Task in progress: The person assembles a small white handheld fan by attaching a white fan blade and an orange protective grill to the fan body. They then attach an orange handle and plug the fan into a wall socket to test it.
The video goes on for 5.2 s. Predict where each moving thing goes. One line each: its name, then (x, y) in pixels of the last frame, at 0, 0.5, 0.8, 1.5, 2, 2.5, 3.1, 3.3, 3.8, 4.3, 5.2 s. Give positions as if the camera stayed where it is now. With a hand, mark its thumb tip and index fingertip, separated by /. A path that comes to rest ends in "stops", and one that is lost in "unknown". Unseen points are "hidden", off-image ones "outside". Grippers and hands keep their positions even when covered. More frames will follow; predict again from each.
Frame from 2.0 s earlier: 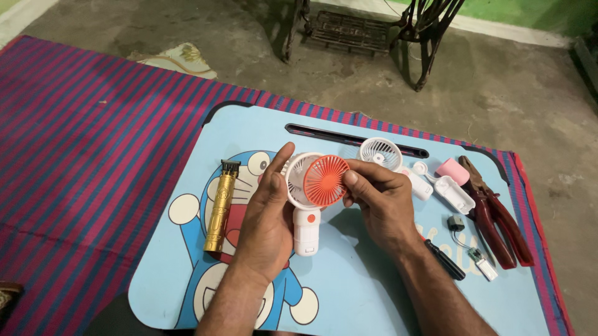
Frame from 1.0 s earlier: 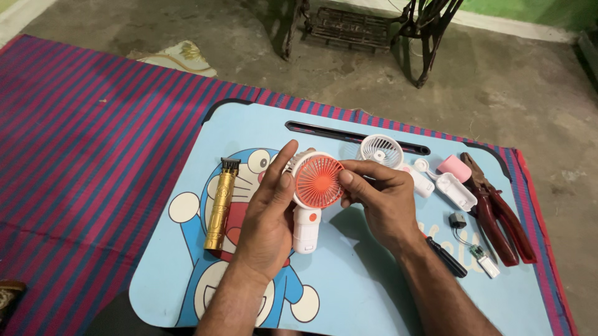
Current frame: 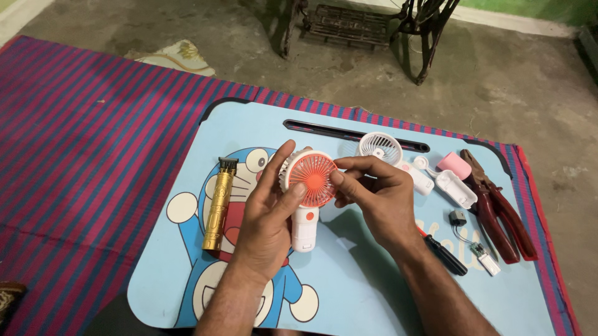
left hand: (300, 186)/(292, 147) (298, 185)/(292, 147) (296, 184)/(291, 149) (294, 181)/(294, 148) (295, 182)/(293, 149) (296, 181)/(295, 148) (293, 179)/(295, 148) (289, 178)/(295, 149) (288, 178)/(295, 150) (310, 190)/(296, 153) (322, 208)/(297, 152)
right hand: (337, 177)/(337, 167) (336, 178)/(336, 167) (334, 181)/(335, 167) (333, 180)/(335, 158) (336, 177)/(330, 158) (338, 177)/(330, 159) (340, 177)/(328, 159) (339, 178)/(327, 158) (337, 179)/(325, 163) (335, 177)/(327, 162) (333, 191)/(329, 163)

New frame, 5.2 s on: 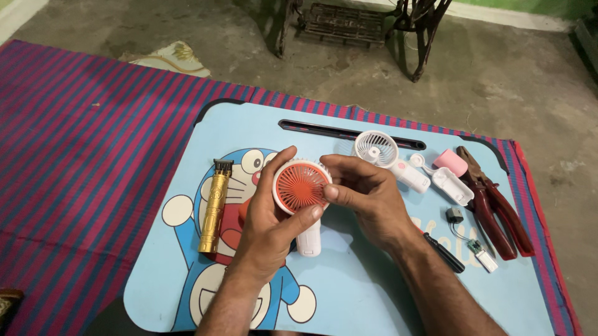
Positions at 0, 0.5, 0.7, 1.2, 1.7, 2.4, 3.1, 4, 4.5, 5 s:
round orange fan grill: (303, 187) (299, 193) (297, 195) (295, 198) (293, 198) (305, 184) stops
left hand: (318, 209)/(293, 153) (302, 187)/(294, 158) (306, 186)/(294, 161) (310, 189)/(294, 163) (309, 188)/(293, 163) (319, 218)/(296, 152) (319, 211)/(294, 149) (315, 212)/(297, 152) (309, 206)/(297, 150) (307, 201)/(296, 150)
right hand: (329, 192)/(325, 163) (323, 202)/(320, 168) (321, 204)/(319, 170) (321, 206)/(317, 172) (318, 205)/(314, 172) (334, 179)/(324, 159) (330, 193)/(324, 158) (326, 196)/(321, 163) (331, 187)/(323, 161) (330, 186)/(323, 163)

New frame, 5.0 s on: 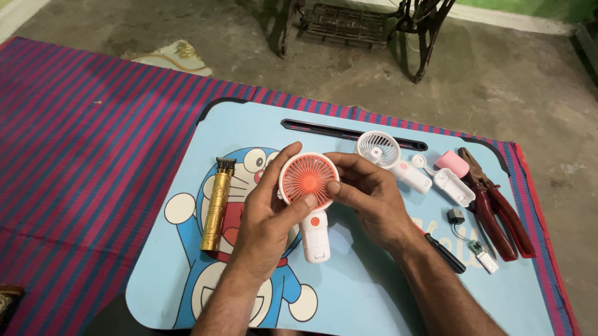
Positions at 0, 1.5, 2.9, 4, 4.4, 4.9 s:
white handheld fan body with orange button: (311, 200) (313, 204) (294, 182) (298, 182) stops
round orange fan grill: (309, 182) (313, 189) (288, 165) stops
left hand: (309, 199)/(298, 149) (306, 182)/(308, 156) (278, 166)/(266, 138) (286, 170)/(272, 140) stops
right hand: (332, 185)/(325, 162) (335, 177)/(328, 166) (312, 203)/(302, 208) (316, 204)/(300, 190) (316, 204)/(300, 190) (315, 201)/(306, 196)

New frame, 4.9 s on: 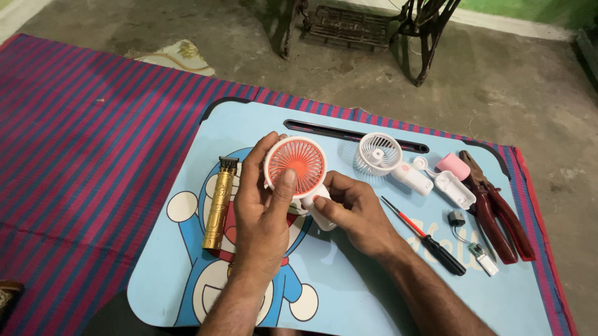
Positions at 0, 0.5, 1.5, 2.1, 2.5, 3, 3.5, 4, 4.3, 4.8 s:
round orange fan grill: (295, 167) (289, 166) (282, 193) (285, 177) (288, 166) (296, 167) stops
left hand: (288, 171)/(274, 140) (276, 169)/(269, 137) (288, 205)/(273, 142) (283, 193)/(274, 140) (282, 183)/(262, 135) (290, 182)/(268, 138) stops
right hand: (317, 201)/(308, 197) (318, 195)/(314, 177) (320, 204)/(322, 174) (322, 197)/(323, 170) (323, 188)/(310, 175) (325, 192)/(310, 182) (324, 191)/(308, 183) (324, 193)/(310, 193) stops

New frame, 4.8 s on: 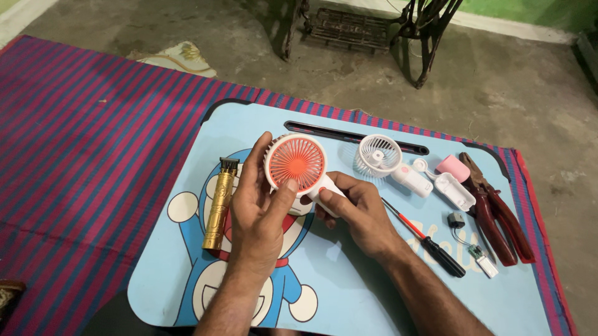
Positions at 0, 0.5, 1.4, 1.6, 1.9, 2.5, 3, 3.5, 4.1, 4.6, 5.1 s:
white handheld fan body with orange button: (305, 174) (305, 175) (299, 171) (299, 171) (300, 173) (310, 180) (314, 182) (321, 191) (323, 197) (323, 197) (287, 171)
round orange fan grill: (296, 164) (296, 166) (287, 166) (285, 167) (288, 167) (299, 170) (310, 175) (319, 181) (320, 185) (320, 184) (278, 164)
left hand: (289, 181)/(267, 141) (291, 183)/(269, 140) (295, 180)/(263, 137) (296, 179)/(263, 139) (295, 177)/(264, 142) (293, 173)/(279, 144) (295, 174)/(288, 149) (315, 184)/(298, 154) (316, 187)/(303, 163) (316, 187)/(301, 162) (265, 167)/(261, 141)
right hand: (324, 191)/(309, 190) (325, 192)/(310, 189) (316, 195)/(310, 175) (316, 196)/(311, 175) (317, 196)/(314, 177) (327, 190)/(323, 161) (329, 182)/(320, 165) (332, 180)/(322, 166) (338, 178)/(325, 168) (337, 178)/(324, 169) (311, 210)/(307, 178)

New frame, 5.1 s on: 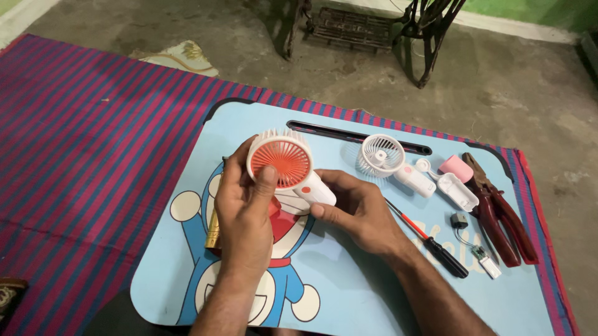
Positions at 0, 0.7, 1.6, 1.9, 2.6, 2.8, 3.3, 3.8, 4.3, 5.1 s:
white handheld fan body with orange button: (290, 170) (293, 172) (294, 171) (300, 173) (299, 181) (301, 175) (302, 173) (283, 171) (264, 177) (269, 184)
round orange fan grill: (280, 163) hidden hidden hidden (280, 183) (282, 175) (285, 172) (263, 169) (249, 162) (263, 163)
left hand: (268, 165)/(264, 139) (282, 177)/(258, 138) (283, 184)/(258, 139) (271, 181)/(253, 135) (268, 163)/(274, 147) (270, 165)/(267, 139) (288, 173)/(271, 142) (260, 175)/(251, 132) (253, 173)/(237, 146) (271, 206)/(244, 134)
right hand: (313, 210)/(309, 177) (328, 193)/(345, 144) (329, 192)/(336, 157) (350, 170)/(332, 173) (347, 168)/(330, 181) (352, 162)/(340, 188) (352, 165)/(331, 185) (359, 169)/(323, 188) (269, 240)/(297, 180) (294, 217)/(299, 189)

